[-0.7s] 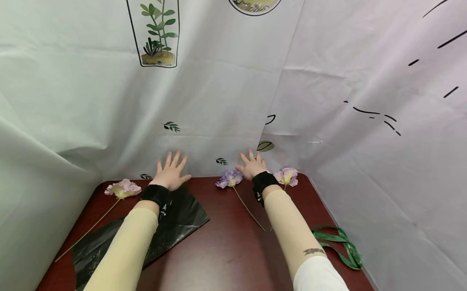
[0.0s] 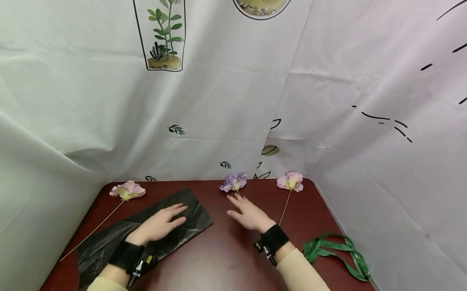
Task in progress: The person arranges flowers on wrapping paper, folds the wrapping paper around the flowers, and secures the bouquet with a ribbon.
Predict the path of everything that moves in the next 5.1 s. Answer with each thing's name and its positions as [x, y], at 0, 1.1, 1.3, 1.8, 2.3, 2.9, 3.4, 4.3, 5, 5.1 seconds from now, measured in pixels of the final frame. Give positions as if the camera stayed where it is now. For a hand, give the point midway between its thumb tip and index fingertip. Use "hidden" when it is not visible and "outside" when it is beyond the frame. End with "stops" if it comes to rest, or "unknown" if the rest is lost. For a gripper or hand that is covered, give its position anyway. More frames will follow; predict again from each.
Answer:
black wrapping paper: [146, 243] [145, 240] [150, 240] [158, 239] [165, 240] [169, 239] [170, 237] [174, 230] [178, 229] [179, 230]
left hand: [185, 215] [179, 243] [183, 243] [192, 242] [181, 233] [158, 229] [153, 225] [162, 219] [177, 223] [181, 227]
right hand: [228, 205] [216, 238] [207, 244] [199, 242] [206, 239] [209, 238] [210, 237] [209, 221] [195, 207] [195, 206]

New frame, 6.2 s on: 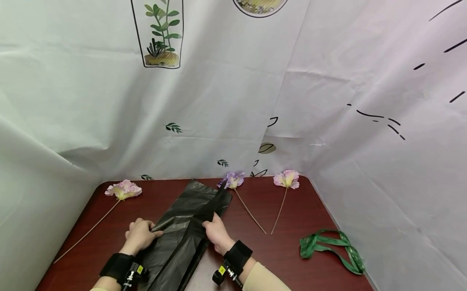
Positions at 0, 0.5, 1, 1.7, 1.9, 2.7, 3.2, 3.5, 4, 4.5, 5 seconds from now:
black wrapping paper: [181, 231] [182, 233] [187, 235] [175, 233] [172, 231] [169, 229] [181, 229] [189, 228] [193, 227] [195, 225] [197, 224]
left hand: [157, 235] [149, 223] [146, 216] [129, 212] [126, 211] [121, 209] [153, 213] [177, 238] [183, 237] [187, 239] [192, 238]
right hand: [202, 219] [218, 225] [234, 227] [191, 236] [191, 236] [194, 230] [207, 228] [214, 227] [214, 227] [214, 225] [214, 222]

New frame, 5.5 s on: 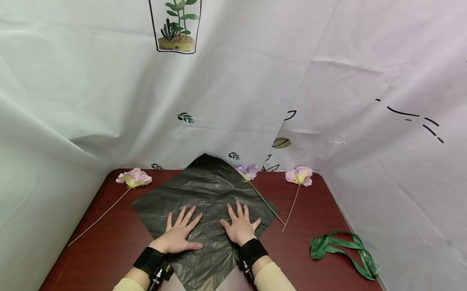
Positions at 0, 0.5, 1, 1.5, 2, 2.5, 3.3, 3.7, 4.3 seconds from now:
purple flower with stem: [250, 181] [250, 181] [250, 181] [250, 181] [250, 181] [250, 183] [264, 168] [243, 173] [224, 179]
right hand: [226, 215] [225, 214] [212, 194] [221, 193] [254, 190] [269, 207] [260, 202] [239, 209] [222, 213]

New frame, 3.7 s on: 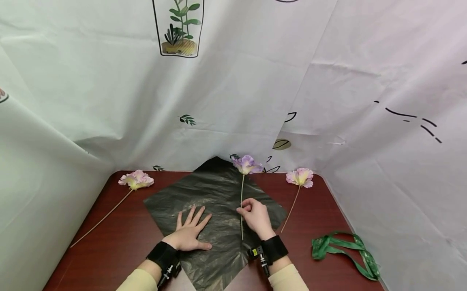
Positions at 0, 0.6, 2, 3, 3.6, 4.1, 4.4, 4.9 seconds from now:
purple flower with stem: [244, 174] [225, 180] [220, 181] stops
right hand: [241, 210] [224, 214] [217, 210] [218, 210] [219, 210] [220, 214] [221, 213] [235, 214]

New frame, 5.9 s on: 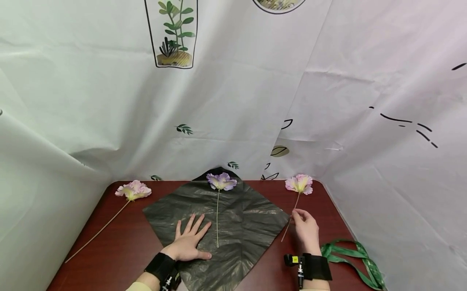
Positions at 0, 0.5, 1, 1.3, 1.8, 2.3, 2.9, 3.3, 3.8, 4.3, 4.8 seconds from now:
pink flower with stem: [299, 193] [299, 193] [300, 193] [300, 192] [301, 193] [304, 194] [304, 194] [309, 195] [316, 185] [296, 178] [283, 179]
right hand: [296, 213] [304, 212] [300, 214] [301, 215] [300, 218] [301, 220] [303, 219] [305, 216] [306, 207] [286, 204] [273, 206]

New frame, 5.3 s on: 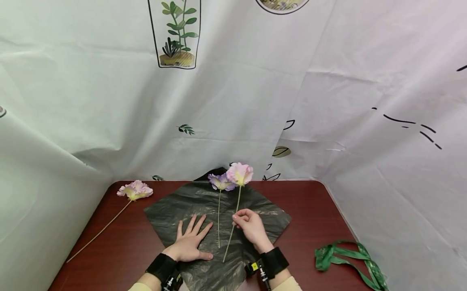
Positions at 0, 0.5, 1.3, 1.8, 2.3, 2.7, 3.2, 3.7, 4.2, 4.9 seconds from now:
right hand: [234, 219] [227, 212] [227, 218] [230, 215] [230, 217] [230, 215] [230, 213] [224, 214] [226, 212] [229, 206]

